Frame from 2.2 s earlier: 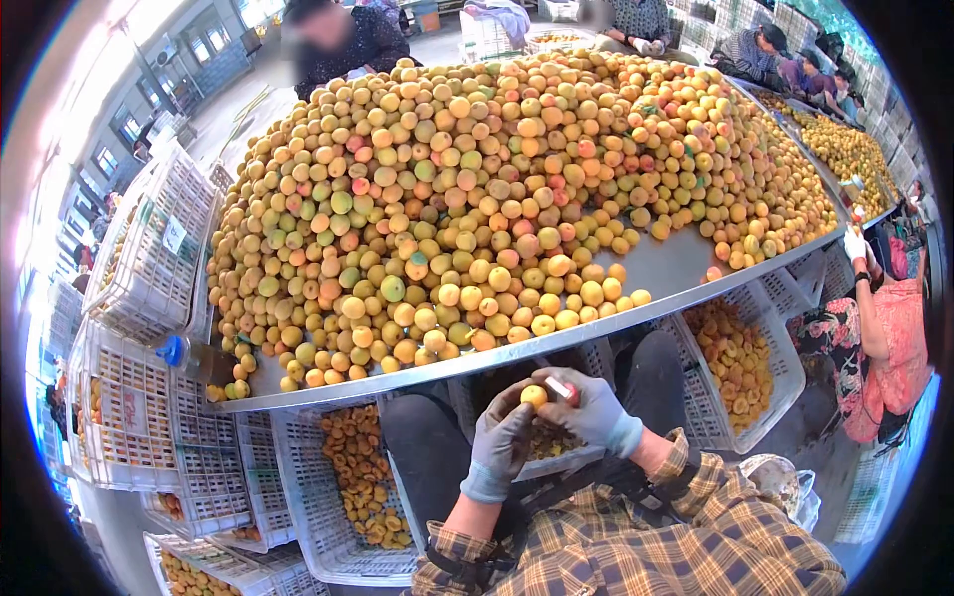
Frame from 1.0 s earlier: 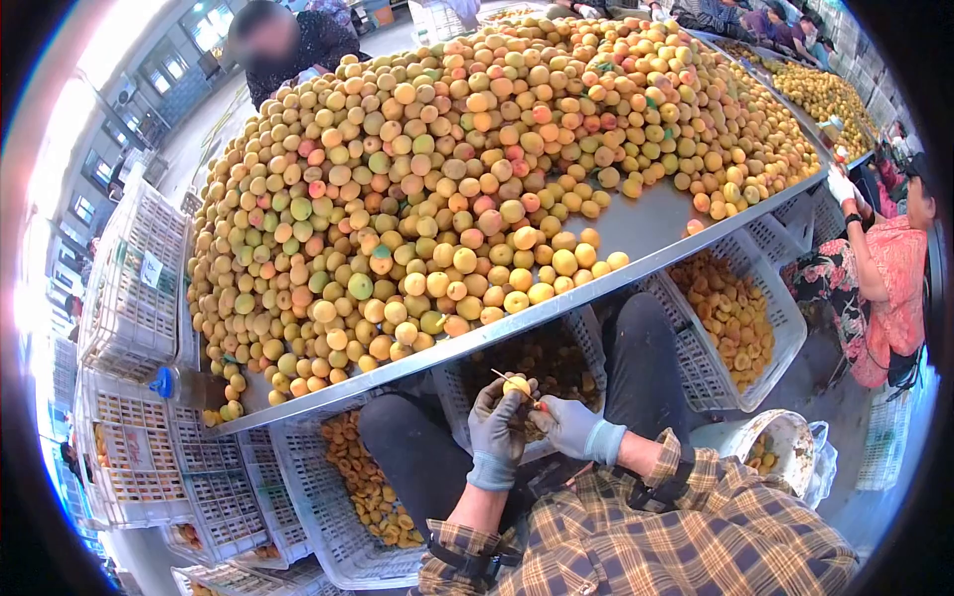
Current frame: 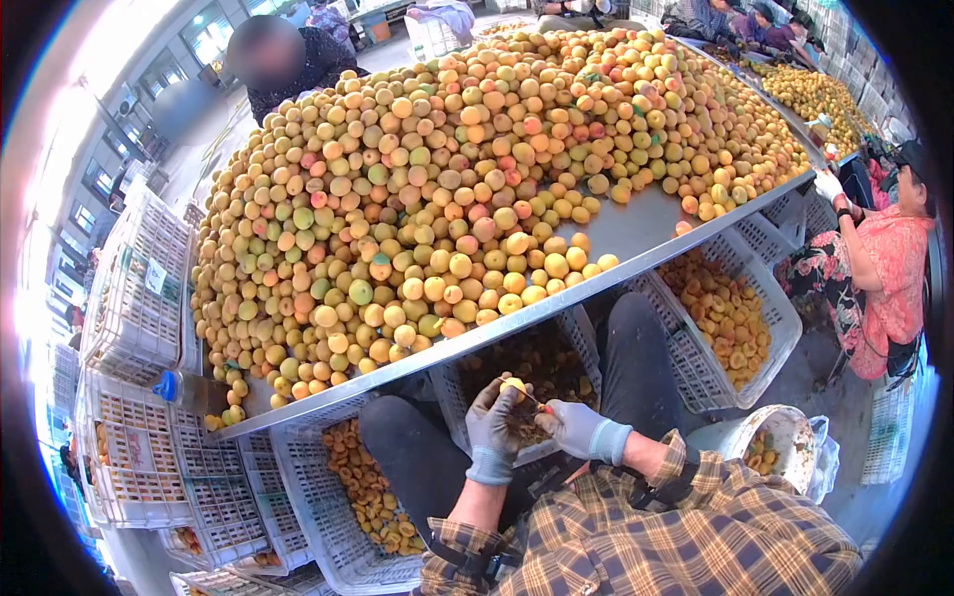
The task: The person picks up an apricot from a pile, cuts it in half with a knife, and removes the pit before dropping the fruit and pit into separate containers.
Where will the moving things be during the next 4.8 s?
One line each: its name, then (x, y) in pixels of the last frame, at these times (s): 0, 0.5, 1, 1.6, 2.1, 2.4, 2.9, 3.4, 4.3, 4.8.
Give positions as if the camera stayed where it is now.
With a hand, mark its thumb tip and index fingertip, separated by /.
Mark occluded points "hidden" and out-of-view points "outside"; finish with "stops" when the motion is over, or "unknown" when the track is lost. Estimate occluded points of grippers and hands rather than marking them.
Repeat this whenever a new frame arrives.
red-handled knife: (537, 402) (529, 396) (523, 402) (526, 397) (521, 396) (525, 397) (526, 393) (526, 400) (553, 381) (592, 318)
yellow-orange apricot: (511, 390) (519, 390) (517, 390) (523, 392) (514, 391) (517, 390) (518, 390) (508, 384) (523, 405) (556, 420)
left hand: (509, 389)/(509, 376) (509, 387)/(523, 386) (510, 386)/(520, 386) (513, 385)/(527, 385) (501, 385)/(519, 384) (499, 383)/(520, 380) (499, 383)/(527, 382) (486, 388)/(515, 378) (497, 391)/(523, 378) (539, 403)/(565, 391)
right hand: (538, 417)/(547, 418) (529, 413)/(534, 414) (527, 418)/(536, 417) (526, 415)/(534, 420) (519, 413)/(522, 418) (524, 413)/(530, 415) (527, 413)/(533, 411) (526, 422)/(532, 429) (533, 391)/(527, 373) (573, 331)/(554, 338)

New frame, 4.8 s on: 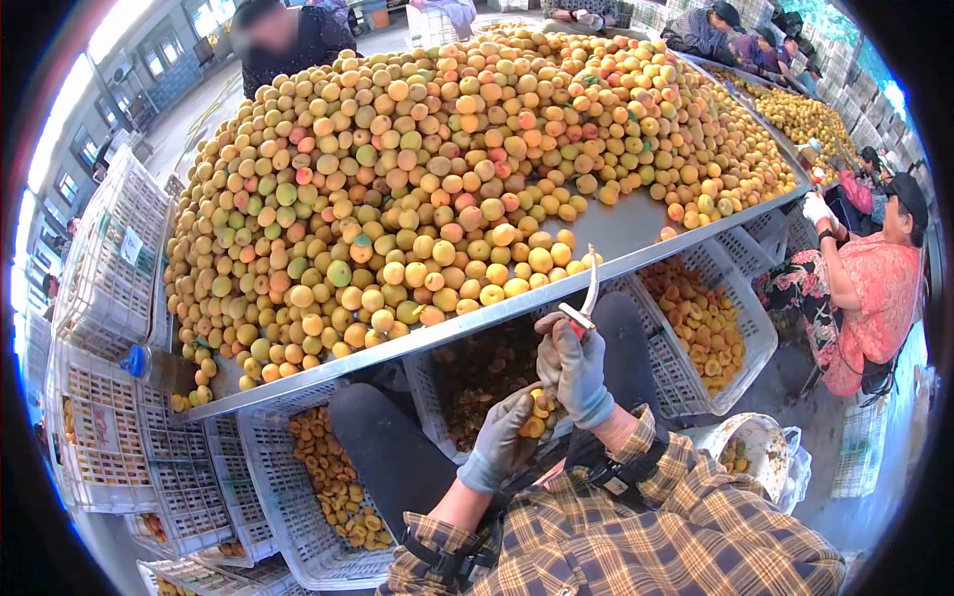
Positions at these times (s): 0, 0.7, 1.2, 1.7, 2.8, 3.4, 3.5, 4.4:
red-handled knife: (581, 310) (585, 314) (590, 304) (515, 372) (512, 227) (515, 348) (523, 353) (524, 389)
yellow-orange apricot: (537, 414) (539, 415) (539, 408) (507, 407) hidden hidden hidden hidden
yellow-orange apricot: hidden hidden hidden hidden (515, 247) (494, 367) (495, 370) (501, 372)
left hand: (521, 395)/(547, 385) (529, 398)/(547, 391) (530, 388)/(545, 381) (493, 381)/(511, 377) (384, 382)/(386, 366) (505, 384)/(489, 348) (505, 385)/(487, 351) (505, 384)/(498, 357)
right hand: (562, 321)/(541, 329) (568, 324)/(553, 341) (578, 306)/(563, 323) (506, 399)/(514, 369) (499, 245)/(511, 223) (517, 368)/(493, 380) (515, 371)/(503, 373) (530, 407)/(534, 417)

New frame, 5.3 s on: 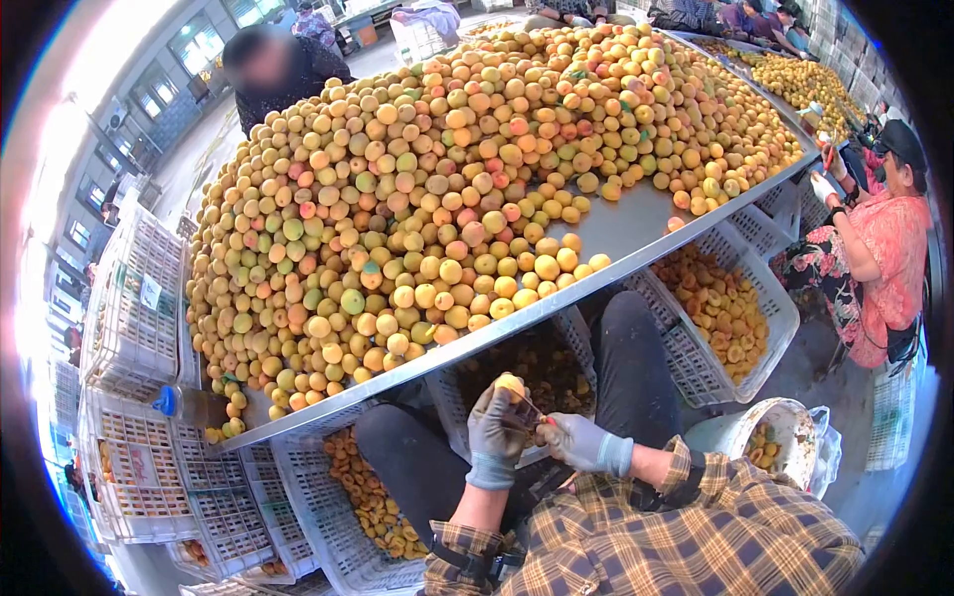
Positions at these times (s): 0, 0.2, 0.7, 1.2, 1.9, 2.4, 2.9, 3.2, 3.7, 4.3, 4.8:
red-handled knife: (538, 413) (537, 405) (533, 409) (531, 406) (527, 401) (526, 401) (522, 397) (535, 373) (550, 379) (562, 355) (514, 411)
yellow-orange apricot: (508, 387) (518, 386) (506, 389) (515, 393) (513, 389) (514, 390) (519, 388) (528, 391) (529, 402) (523, 405) (508, 398)
left hand: (499, 391)/(508, 379) (507, 389)/(522, 380) (493, 387)/(508, 381) (507, 390)/(518, 377) (499, 387)/(521, 385) (501, 387)/(522, 385) (500, 388)/(528, 383) (508, 388)/(537, 380) (510, 391)/(533, 386) (498, 390)/(528, 378) (491, 397)/(512, 383)
right hand: (536, 427)/(544, 440) (536, 416)/(545, 423) (532, 425)/(540, 429) (532, 426)/(540, 430) (529, 414)/(538, 415) (529, 416)/(539, 416) (531, 405)/(532, 433) (530, 403)/(540, 372) (533, 394)/(537, 372) (550, 373)/(537, 359) (520, 432)/(522, 407)

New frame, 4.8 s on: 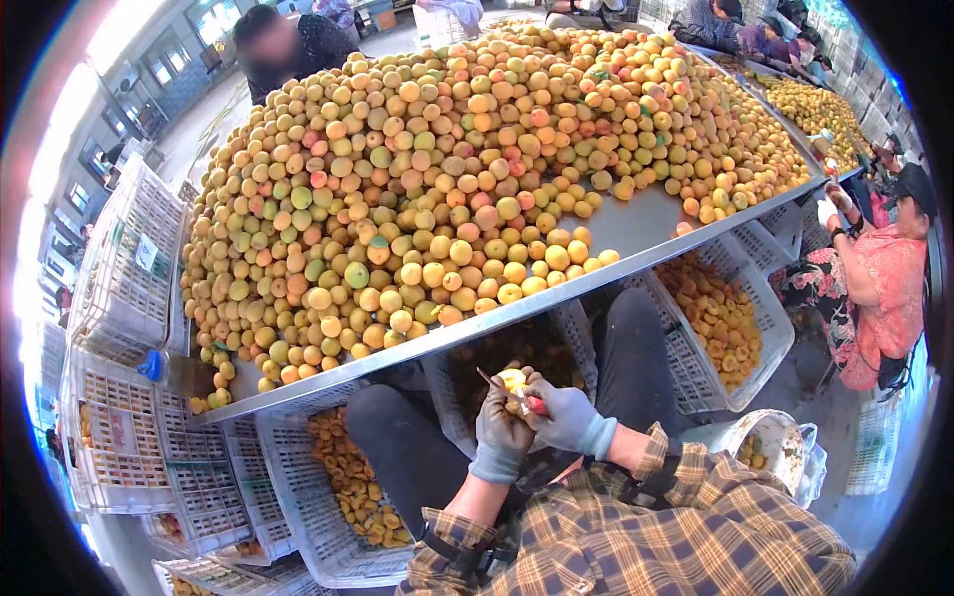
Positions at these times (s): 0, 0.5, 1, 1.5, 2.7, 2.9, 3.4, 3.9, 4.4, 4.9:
red-handled knife: (517, 398) (512, 394) (504, 397) (541, 249) (546, 279) (518, 346) (536, 363) (522, 378) (521, 379) (510, 387)
yellow-orange apricot: (511, 384) (505, 377) (425, 381) hidden hidden hidden hidden hidden hidden hidden
yellow apricot: (556, 256) (556, 256) (556, 256) hidden (531, 297) (499, 363) (497, 368) (501, 376) (507, 381) (499, 389)
left hand: (494, 382)/(516, 369) (491, 376)/(500, 363) (404, 373)/(412, 355) (369, 385)/(362, 366) (489, 363)/(501, 342) (494, 369)/(504, 340) (483, 374)/(494, 345) (473, 369)/(503, 346) (499, 376)/(508, 358) (497, 384)/(503, 370)
right hand: (521, 420)/(525, 394) (516, 407)/(525, 390) (512, 408)/(505, 390) (557, 264)/(556, 243) (530, 301)/(523, 282) (510, 367)/(498, 350) (532, 387)/(529, 389) (534, 399)/(531, 410) (520, 399)/(524, 405) (507, 406)/(518, 411)

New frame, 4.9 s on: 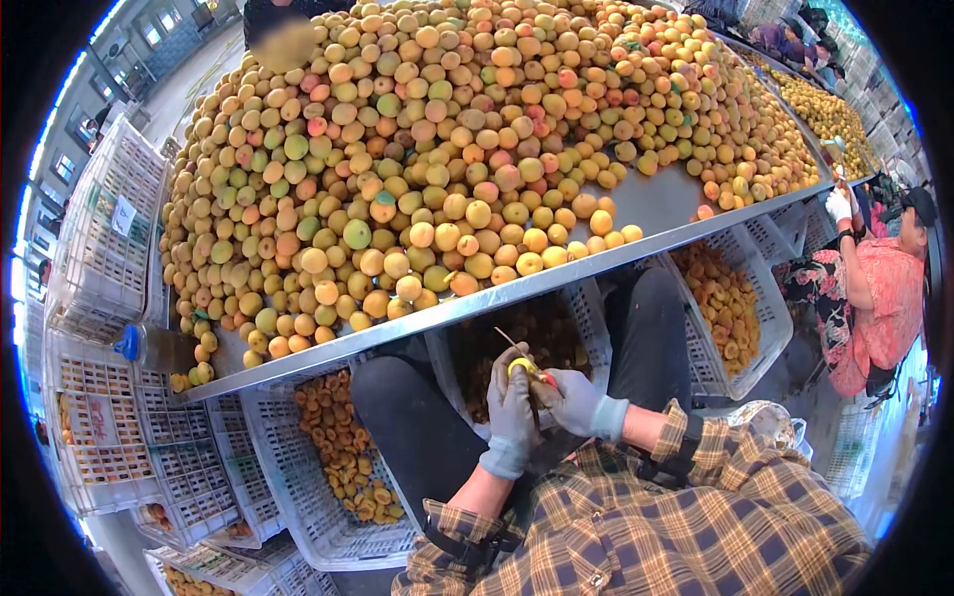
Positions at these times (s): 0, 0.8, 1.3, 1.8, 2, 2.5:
red-handled knife: (531, 367) (554, 380) (542, 375) (545, 369) stops
yellow apricot: (520, 370) (535, 362) (540, 369) (547, 363) stops
left hand: (518, 364)/(523, 348) (504, 354)/(529, 339) (521, 364)/(530, 348) (536, 359)/(537, 343) stops
right hand: (529, 389)/(538, 392) (555, 400)/(555, 398) (544, 393)/(546, 398) (551, 388)/(560, 384) (551, 387)/(557, 385) (556, 391)/(560, 391)

